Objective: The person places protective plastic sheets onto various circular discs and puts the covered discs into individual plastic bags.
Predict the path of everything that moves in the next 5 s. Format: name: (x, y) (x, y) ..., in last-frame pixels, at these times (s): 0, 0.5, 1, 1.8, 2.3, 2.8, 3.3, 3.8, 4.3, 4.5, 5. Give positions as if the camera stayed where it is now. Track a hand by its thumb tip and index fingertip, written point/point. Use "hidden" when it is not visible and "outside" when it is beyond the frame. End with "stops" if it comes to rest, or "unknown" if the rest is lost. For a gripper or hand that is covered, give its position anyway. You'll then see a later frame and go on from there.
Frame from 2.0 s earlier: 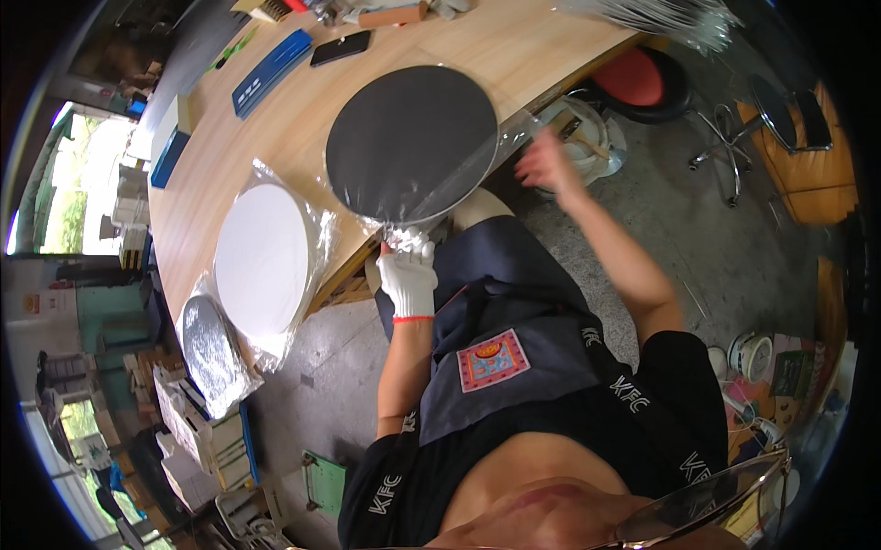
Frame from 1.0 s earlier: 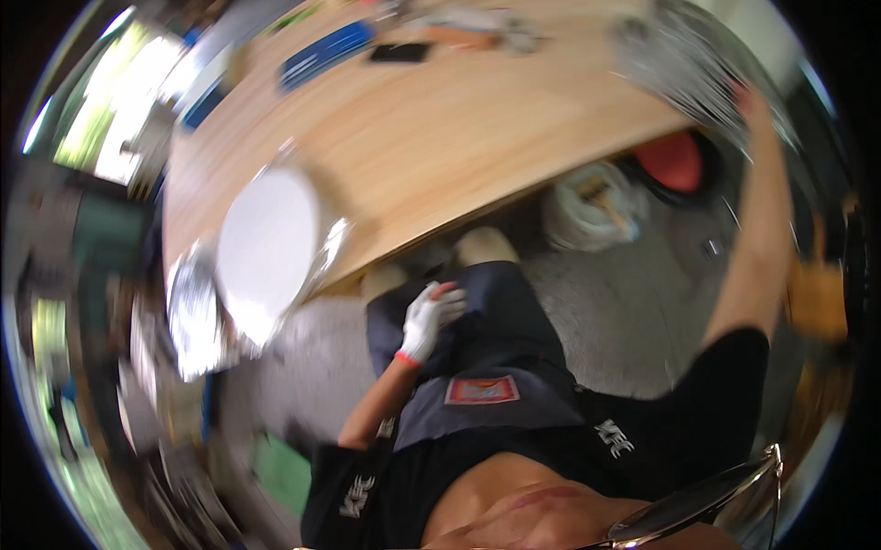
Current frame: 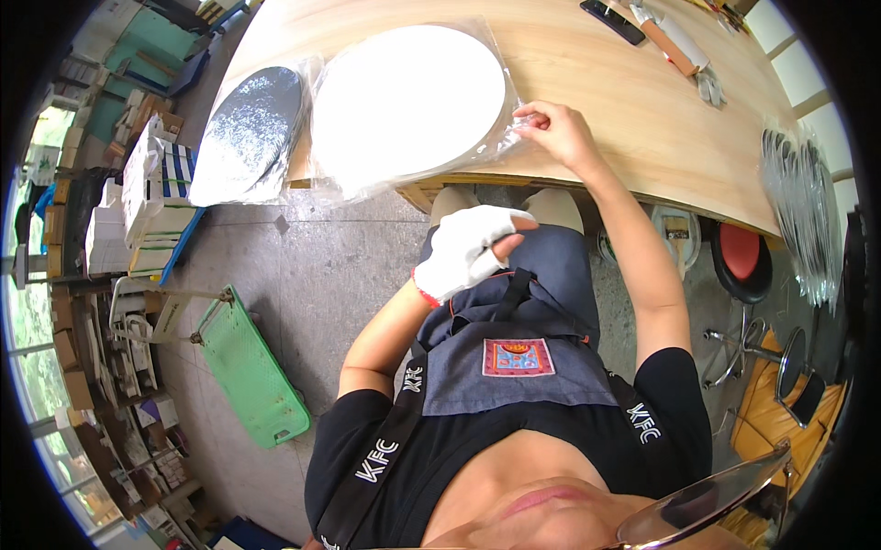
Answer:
clear plastic bag of white discs: (409, 104) (407, 99) (434, 99) (451, 103) (463, 108) (469, 109) (474, 115) stops
left hand: (518, 238)/(527, 226) (431, 131)/(443, 126) (492, 115)/(500, 89) (474, 122)/(482, 92) (457, 130)/(467, 102) (463, 128)/(474, 98) (488, 196)/(492, 182) (482, 203)/(489, 192) (471, 189)/(475, 178) stops
right hand: (516, 131)/(517, 118) (520, 128)/(521, 124) (583, 157)/(588, 148) (555, 193)/(560, 176) (489, 214)/(474, 208) (423, 212)/(421, 202) (519, 212)/(509, 202) (541, 187)/(539, 182) (508, 173)/(506, 159) (505, 174)/(505, 161) (503, 179)/(506, 167)

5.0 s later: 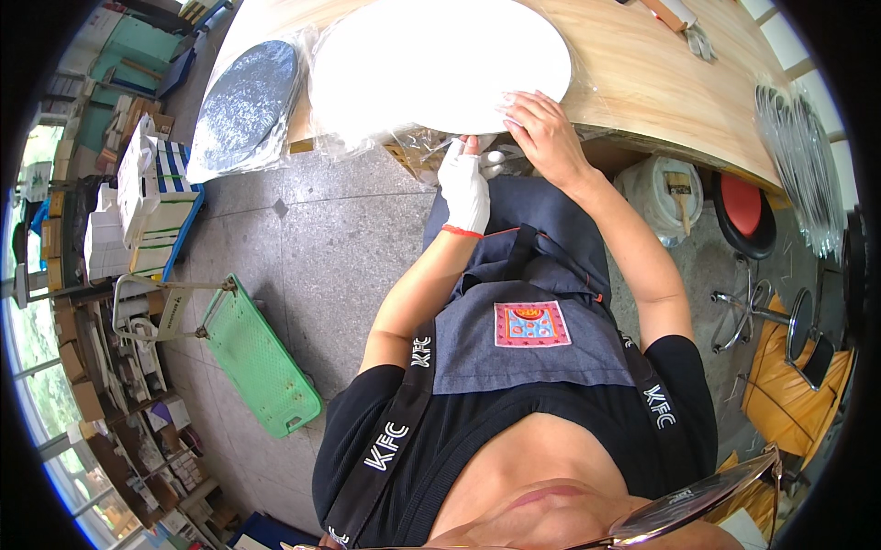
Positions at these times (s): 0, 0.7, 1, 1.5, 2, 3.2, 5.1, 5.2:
clear plastic bag of white discs: (476, 65) (476, 65) (477, 65) (477, 61) (492, 76) (587, 68) stops
white disc: hidden hidden hidden (473, 70) (481, 116) (707, 121) stops
clear plastic bag of black discs: (248, 106) (248, 106) (248, 106) (248, 106) (248, 106) (248, 106) (380, 65) (382, 64)
left hand: (469, 137)/(475, 129) (470, 138)/(475, 128) (471, 138)/(474, 129) (478, 129)/(488, 124) (467, 154)/(473, 142) (316, 126)/(298, 113) (420, 52)/(422, 38) (418, 57)/(418, 40)
right hand: (507, 124)/(508, 113) (502, 129)/(506, 114) (493, 134)/(500, 110) (497, 126)/(495, 106) (562, 184)/(571, 190) (728, 185)/(708, 197) (667, 95)/(685, 86) (669, 88)/(687, 76)

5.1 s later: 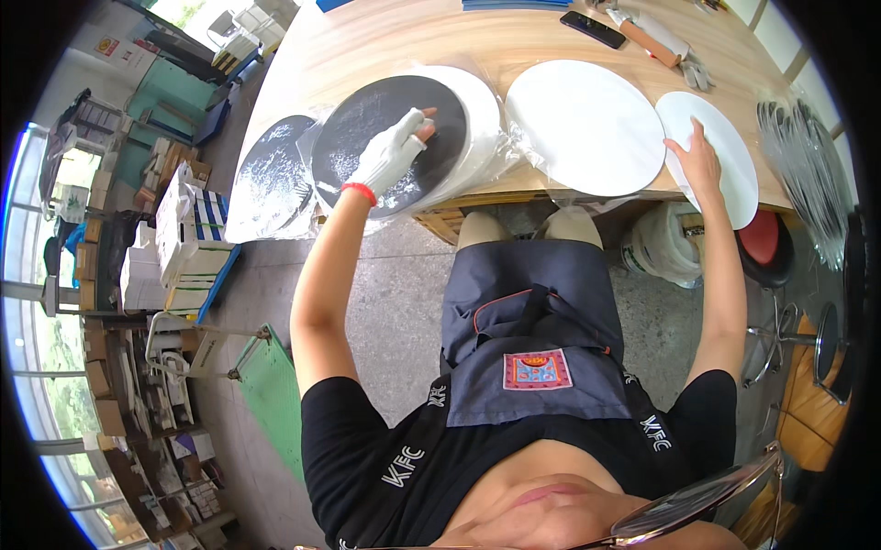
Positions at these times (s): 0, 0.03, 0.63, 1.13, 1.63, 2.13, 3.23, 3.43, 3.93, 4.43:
clear plastic bag of black discs: (391, 146) (393, 145) (396, 149) (403, 152) (403, 155) (405, 157) (406, 158) (412, 160) (407, 165) (405, 173)
left hand: (426, 131)/(428, 116) (424, 137)/(425, 118) (429, 154)/(429, 125) (444, 152)/(444, 120) (449, 153)/(445, 119) (456, 147)/(449, 116) (420, 170)/(413, 136) (421, 169)/(413, 135) (415, 170)/(407, 140) (441, 247)/(443, 233)
right hand: (667, 137)/(684, 123) (667, 130)/(683, 113) (498, 148)/(496, 136) (505, 158)/(508, 153) (471, 190)/(471, 138) (490, 215)/(477, 191) (399, 246)/(398, 236) (431, 286)/(412, 279) (463, 226)/(465, 222) (444, 196)/(433, 187)

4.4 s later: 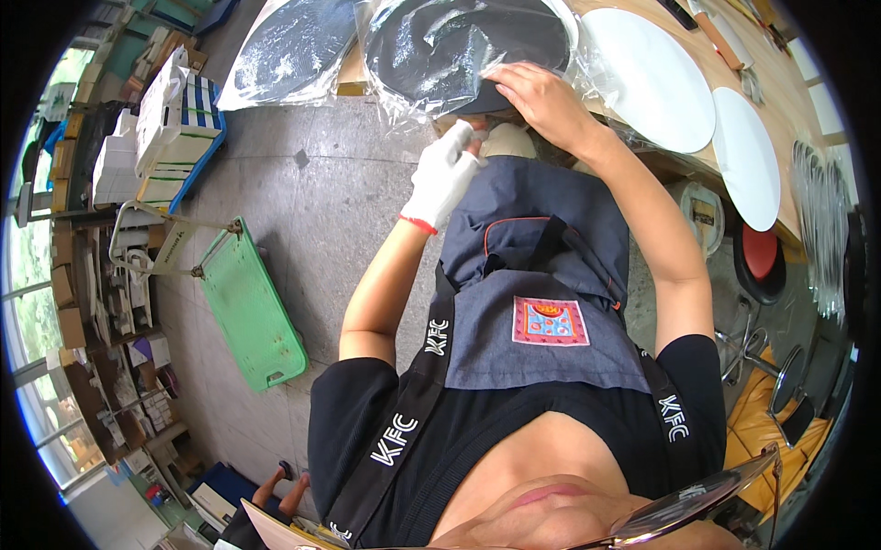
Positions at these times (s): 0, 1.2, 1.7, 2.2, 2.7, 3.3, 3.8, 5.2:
left hand: (476, 144)/(480, 130) (462, 118)/(461, 104) (463, 116)/(462, 104) (463, 117)/(464, 104) (466, 118)/(465, 104) (469, 113)/(473, 104) (470, 107)/(476, 100) (478, 115)/(482, 102)
right hand: (499, 88)/(487, 77) (486, 94)/(479, 78) (486, 96)/(480, 80) (481, 110)/(475, 82) (479, 108)/(475, 82) (481, 102)/(477, 83) stops

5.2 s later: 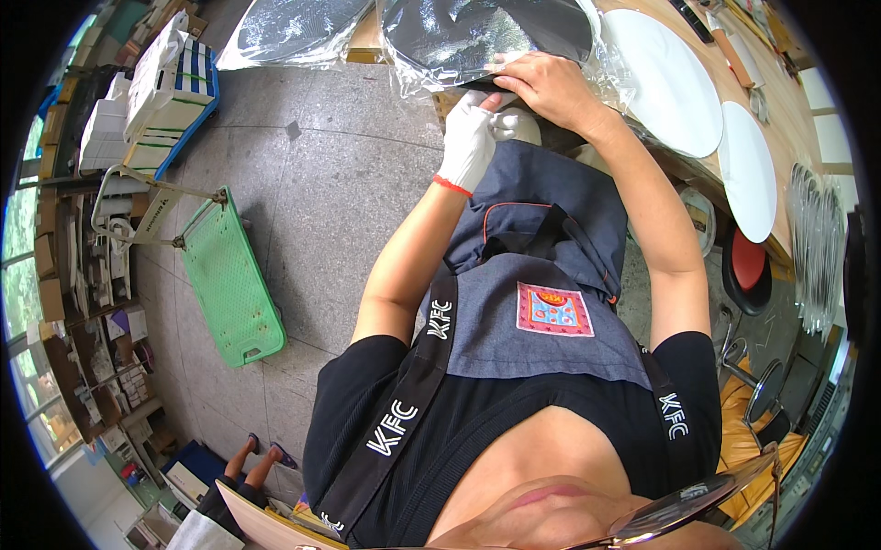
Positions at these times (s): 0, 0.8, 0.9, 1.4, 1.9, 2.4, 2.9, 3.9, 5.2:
clear plastic bag of black discs: (487, 30) (487, 30) (485, 29) (487, 28) (486, 40) (500, 17) stops
left hand: (491, 95)/(496, 83) (482, 88)/(493, 86) (482, 87)/(492, 85) (481, 85)/(498, 91) (494, 97)/(505, 100) (462, 74)/(455, 75) (466, 103)/(483, 84) (476, 98)/(492, 83) (469, 99)/(491, 87)
right hand: (500, 81)/(498, 70) (509, 84)/(484, 64) (509, 86)/(485, 67) (515, 86)/(501, 69) (541, 102)/(531, 91) (540, 92)/(549, 73) (542, 93)/(546, 89) (539, 98)/(539, 90) (533, 97)/(532, 93)

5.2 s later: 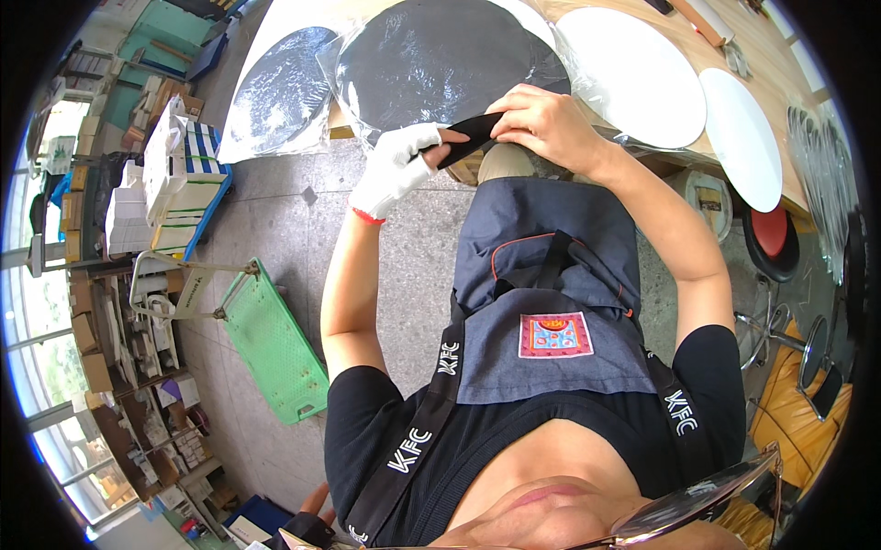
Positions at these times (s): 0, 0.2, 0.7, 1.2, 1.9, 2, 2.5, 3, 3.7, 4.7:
clear plastic bag of black discs: (450, 67) (451, 67) (449, 66) (448, 68) (446, 69) (446, 69) (446, 69) (445, 68) (445, 71) (431, 74)
black disc: hidden hidden hidden hidden hidden hidden hidden hidden (470, 92) (608, 174)
left hand: (445, 156)/(462, 138) (450, 159)/(464, 139) (448, 154)/(462, 138) (440, 152)/(461, 133) (442, 148)/(464, 134) (445, 151)/(466, 136) (440, 146)/(462, 133) (440, 147)/(462, 131) (451, 152)/(470, 127) (390, 86)/(391, 66)
right hand: (503, 139)/(501, 134) (505, 139)/(503, 134) (500, 136)/(500, 132) (501, 137)/(493, 132) (500, 135)/(497, 133) (499, 135)/(496, 133) (499, 135)/(496, 132) (502, 136)/(496, 133) (511, 130)/(502, 141) (711, 186)/(692, 166)

